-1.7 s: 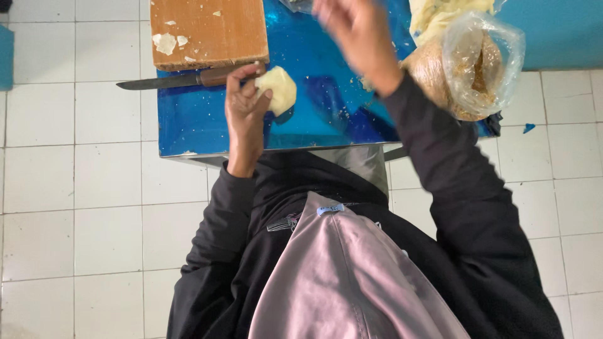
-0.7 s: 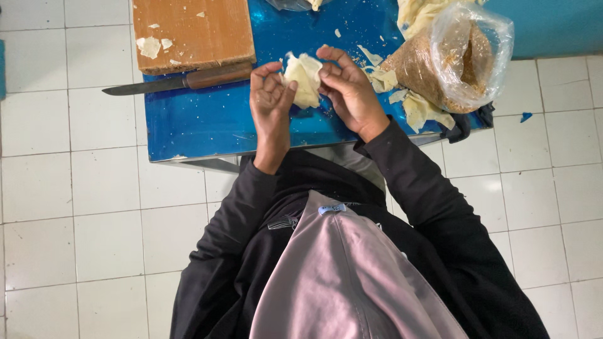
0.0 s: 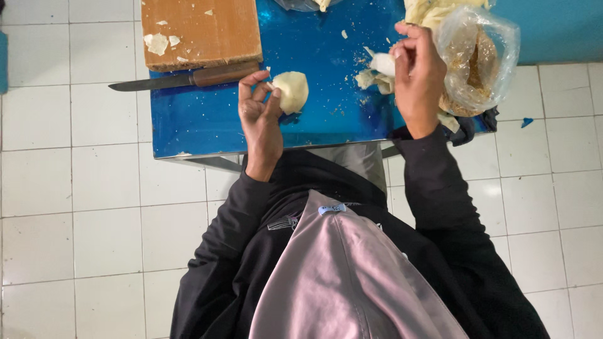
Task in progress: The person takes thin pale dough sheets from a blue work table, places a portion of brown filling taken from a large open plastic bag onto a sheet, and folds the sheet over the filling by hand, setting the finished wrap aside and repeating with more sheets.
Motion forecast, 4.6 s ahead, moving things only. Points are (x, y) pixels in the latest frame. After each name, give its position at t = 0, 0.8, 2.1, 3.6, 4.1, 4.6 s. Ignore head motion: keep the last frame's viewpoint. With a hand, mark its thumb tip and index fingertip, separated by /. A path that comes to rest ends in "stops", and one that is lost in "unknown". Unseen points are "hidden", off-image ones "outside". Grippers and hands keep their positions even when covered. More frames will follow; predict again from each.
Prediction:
pale yellow dough sheet: (289, 91) (308, 99) (258, 98) (315, 88) stops
small torn dough scrap: (381, 62) (389, 76) stops
left hand: (279, 89)/(265, 72) (310, 92)/(288, 70) (253, 95)/(232, 83) (304, 107)/(312, 76) (321, 112)/(318, 81) (323, 116)/(324, 87)
right hand: (391, 51)/(394, 29) (320, 91)/(320, 62) (310, 85)/(302, 61) (311, 73)/(313, 31) (332, 91)/(323, 41) (439, 9)/(429, 11)

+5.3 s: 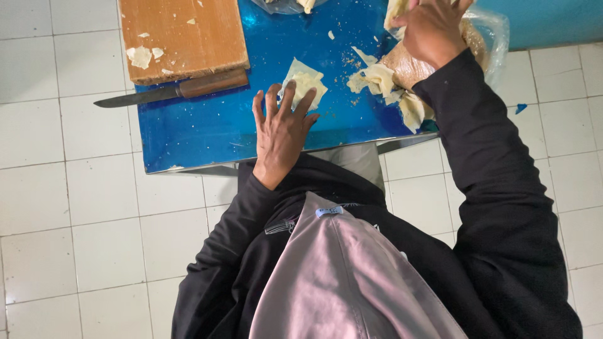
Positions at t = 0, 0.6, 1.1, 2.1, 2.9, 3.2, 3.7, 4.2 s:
left hand: (316, 118)/(313, 90) (315, 117)/(308, 86) (311, 117)/(301, 91) (309, 116)/(302, 92) (288, 108)/(279, 101) (285, 103)/(283, 100) (289, 100)/(283, 91) (302, 113)/(290, 89)
right hand: (417, 29)/(398, 30) (391, 19)/(375, 32) (328, 68)/(308, 59) (337, 54)/(303, 52) (466, 62)/(468, 69) (475, 75)/(474, 79) (343, 78)/(346, 77) (336, 99)/(304, 91)

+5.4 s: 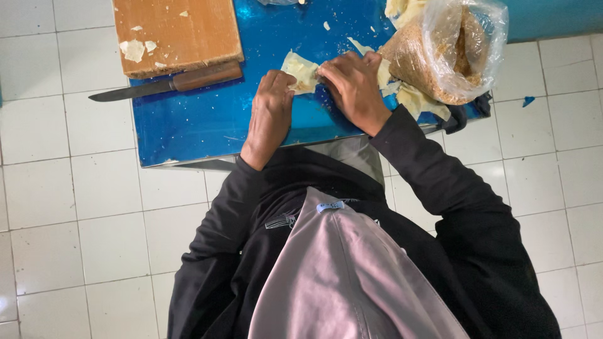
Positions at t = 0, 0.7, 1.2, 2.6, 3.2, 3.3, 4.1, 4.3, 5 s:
pale yellow dough sheet: (301, 74) (299, 73) (298, 72) (296, 70) (293, 72) (293, 72) (298, 71) (296, 69) (290, 60)
left hand: (291, 93)/(293, 81) (290, 96)/(296, 83) (296, 96)/(297, 85) (296, 80)/(292, 78) (283, 84)/(283, 70) (286, 85)/(283, 69) (294, 80)/(290, 72) (292, 76)/(288, 71) (292, 88)/(277, 72)
right hand: (321, 77)/(319, 73) (316, 97)/(302, 69) (307, 82)/(310, 79) (298, 79)/(306, 75) (296, 80)/(301, 77) (296, 79)/(302, 76) (301, 78)/(305, 68) (300, 79)/(305, 71) (309, 61)/(293, 50)

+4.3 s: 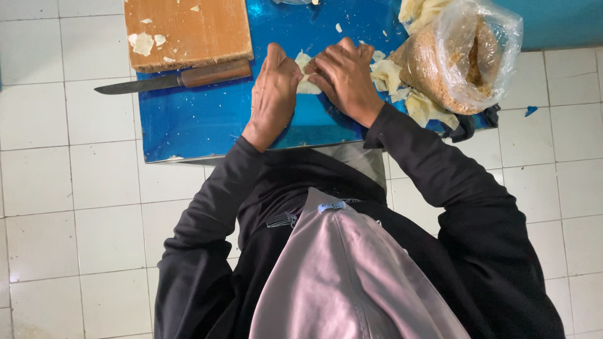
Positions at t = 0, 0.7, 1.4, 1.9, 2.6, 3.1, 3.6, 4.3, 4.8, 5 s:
pale yellow dough sheet: (304, 70) (299, 60) (332, 48) hidden hidden hidden hidden hidden hidden hidden
left hand: (300, 76)/(296, 71) (298, 88)/(284, 72) (298, 86)/(288, 78) (304, 68)/(299, 58) (288, 92)/(278, 72) (294, 91)/(283, 68) (304, 113)/(299, 79) (302, 102)/(303, 88) stops
right hand: (307, 79)/(313, 72) (317, 61)/(302, 50) (335, 48)/(332, 9) (469, 7)/(467, 3) (471, 71)/(479, 73) (320, 85)/(326, 84) (341, 114)/(317, 97) (340, 94)/(337, 81) (329, 90)/(326, 80) (327, 91)/(326, 84)

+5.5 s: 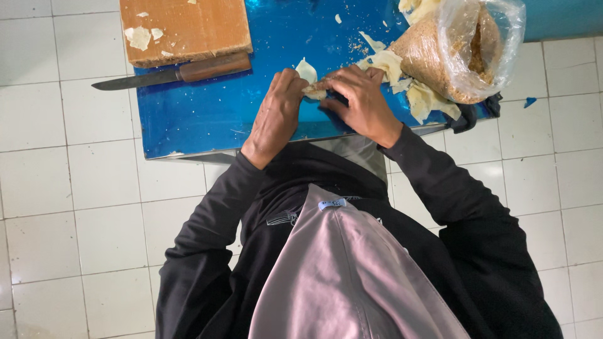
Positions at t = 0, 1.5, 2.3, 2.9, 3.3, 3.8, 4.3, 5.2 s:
thin translucent dough sheet: (310, 81) (306, 76) (304, 76) (305, 78) (306, 74) (306, 68) (308, 59) (319, 50)
left hand: (300, 95)/(306, 86) (301, 86)/(301, 83) (300, 89)/(300, 76) (305, 85)/(302, 70) (302, 82)/(303, 66) (303, 77)/(304, 57) (304, 70)/(305, 48) (316, 57)/(313, 50)
right hand: (320, 103)/(319, 84) (309, 96)/(314, 91) (308, 87)/(314, 81) (309, 80)/(312, 72) (314, 77)/(317, 70) (313, 69)/(315, 63) (321, 62)/(313, 55) (321, 56)/(320, 42)

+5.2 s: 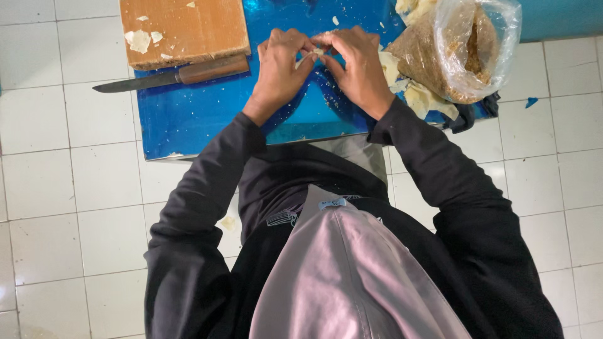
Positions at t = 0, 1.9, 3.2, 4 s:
ragged pale dough sheet: (426, 101) (426, 101) (403, 83) (427, 87)
left hand: (315, 58)/(312, 52) (312, 59)/(297, 66) (386, 93)/(378, 87) (404, 89)/(404, 67)
right hand: (320, 57)/(318, 44) (418, 13)/(420, 16) (432, 83)/(433, 80) (440, 103)/(436, 87)

